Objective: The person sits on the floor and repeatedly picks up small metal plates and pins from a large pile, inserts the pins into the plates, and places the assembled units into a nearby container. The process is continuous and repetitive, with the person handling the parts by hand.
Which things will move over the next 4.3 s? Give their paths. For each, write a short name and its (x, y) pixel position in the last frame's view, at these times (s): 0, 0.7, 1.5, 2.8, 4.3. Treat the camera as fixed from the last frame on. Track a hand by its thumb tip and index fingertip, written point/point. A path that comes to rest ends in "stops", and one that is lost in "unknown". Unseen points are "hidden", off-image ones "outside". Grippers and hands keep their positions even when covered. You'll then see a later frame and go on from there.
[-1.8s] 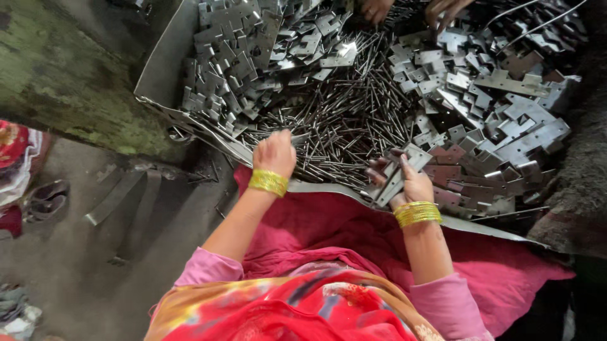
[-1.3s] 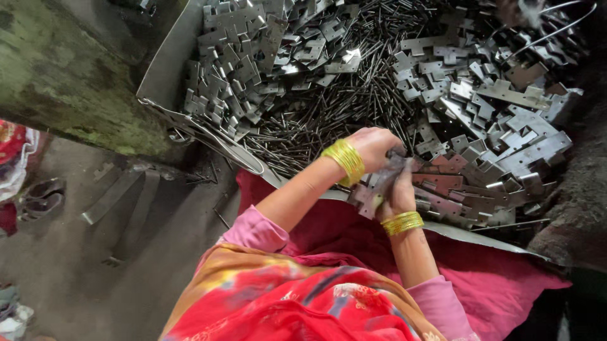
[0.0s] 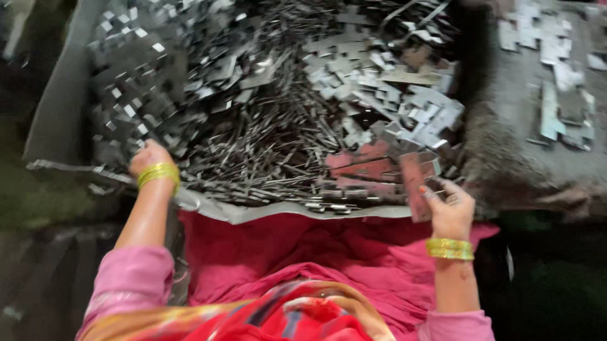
notched steel hinge leaf: hidden (336, 163) (253, 148) (311, 184) (311, 180)
left hand: (162, 155)/(155, 149) (304, 184)/(300, 164) (236, 193)/(235, 182) (297, 166)/(291, 157) (253, 148)/(244, 148)
right hand: (423, 190)/(429, 180) (365, 156)/(352, 160) (254, 159)/(265, 156) (318, 165)/(300, 163) (328, 195)/(328, 179)

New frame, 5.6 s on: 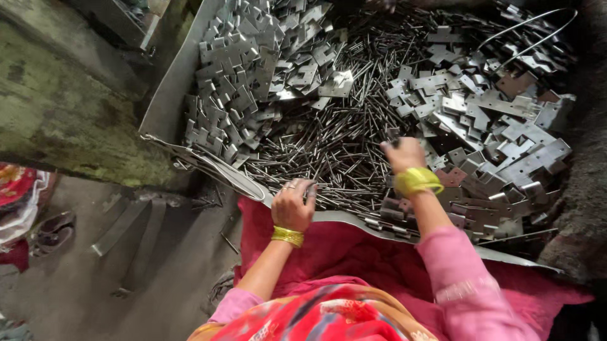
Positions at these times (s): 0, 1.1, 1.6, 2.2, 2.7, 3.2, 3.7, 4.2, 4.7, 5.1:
notched steel hinge leaf: (393, 138) (478, 240) (404, 212) (400, 206) (347, 227) (372, 192) (543, 161) hidden hidden hidden
notched steel hinge leaf: hidden (407, 199) (348, 164) (384, 210) (352, 218) (379, 189) (553, 161) hidden hidden hidden
notched steel hinge leaf: hidden hidden hidden hidden hidden hidden (302, 153) (365, 154) (371, 124) (339, 145)
thin steel pin: hidden (490, 230) (401, 209) (388, 201) hidden hidden hidden hidden hidden hidden
left hand: (312, 183)/(308, 181) (385, 188)/(379, 181) (338, 153)/(342, 143) (388, 188)/(382, 166) (333, 216)/(337, 205) (241, 126)/(234, 125) (294, 166)/(285, 160) (338, 167)/(341, 162) (312, 175)/(311, 167) (310, 177)/(312, 165)
right hand: (386, 145)/(387, 146) (501, 219)/(482, 214) (408, 195)/(402, 186) (409, 186)/(398, 178) (362, 231)/(358, 216) (387, 214)/(386, 197) (529, 170)/(550, 170) (489, 149)/(477, 146) (363, 141)/(364, 140) (353, 149)/(351, 151)

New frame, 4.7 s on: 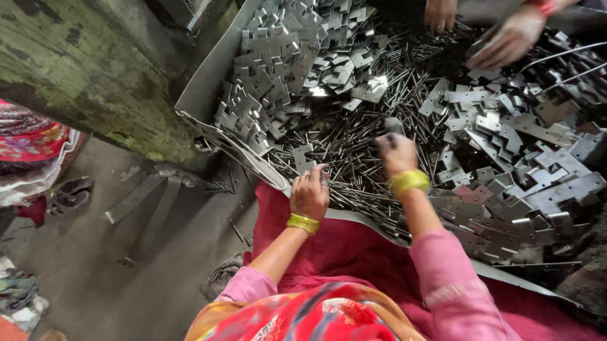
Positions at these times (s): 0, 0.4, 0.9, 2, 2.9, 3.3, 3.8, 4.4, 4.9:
notched steel hinge leaf: (393, 129) (356, 146) (365, 152) (479, 270) (429, 231) (418, 214) (444, 235) outside hidden
notched steel hinge leaf: (303, 158) (303, 158) (303, 158) (303, 158) (303, 158) (303, 158) hidden hidden (344, 152)
notched steel hinge leaf: hidden hidden hidden (407, 209) (424, 226) (408, 215) (454, 231) outside hidden
thin steel pin: hidden hidden hidden (463, 276) (424, 228) (406, 206) hidden hidden hidden
left hand: (327, 175)/(327, 166) (324, 176)/(327, 165) (335, 188)/(336, 181) (385, 192)/(382, 185) (439, 204)/(454, 186) (403, 226)/(402, 217) (317, 162)/(315, 167) (306, 165)/(301, 162) (329, 140)/(326, 136)
right hand: (382, 145)/(383, 143) (370, 151)/(367, 153) (375, 164)/(376, 162) (491, 258)/(485, 246) (454, 216)/(431, 202) (425, 207)/(432, 198) (454, 247)/(458, 238) outside (414, 207)/(401, 192)

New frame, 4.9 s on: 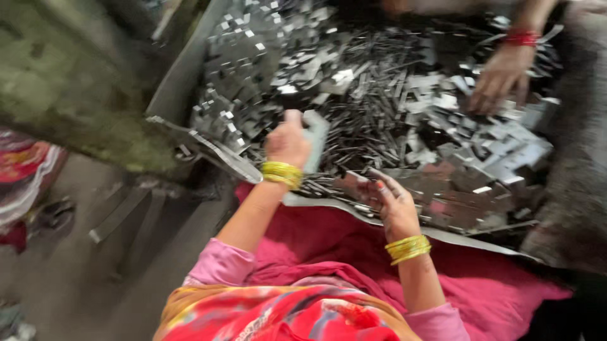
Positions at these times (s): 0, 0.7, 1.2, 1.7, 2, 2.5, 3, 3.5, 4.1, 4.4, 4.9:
notched steel hinge leaf: (314, 140) (315, 139) (479, 147) (469, 227) (476, 203) (434, 191) (418, 194) outside hidden hidden hidden
notched steel hinge leaf: hidden hidden (373, 173) (382, 188) (356, 127) (412, 196) (400, 194) outside hidden hidden hidden
thin steel pin: hidden hidden (485, 142) (464, 227) (468, 206) (418, 187) hidden hidden hidden hidden hidden
left hand: (300, 132)/(298, 129) (295, 170)/(297, 161) (304, 159)/(304, 154) (361, 172)/(361, 169) (342, 134)/(339, 129) (404, 199)/(403, 188) (385, 197)/(388, 188) (373, 174)/(372, 159) (369, 169)/(368, 160) (372, 166)/(370, 155) (370, 162)/(369, 149)
right hand: (378, 183)/(368, 172) (333, 148)/(334, 149) (491, 151)/(495, 146) (479, 216)/(474, 208) (474, 200)/(472, 191) (428, 187)/(418, 178) (413, 208)/(418, 189) outside (433, 189)/(442, 181) (438, 184)/(444, 181) (435, 171)/(443, 174)

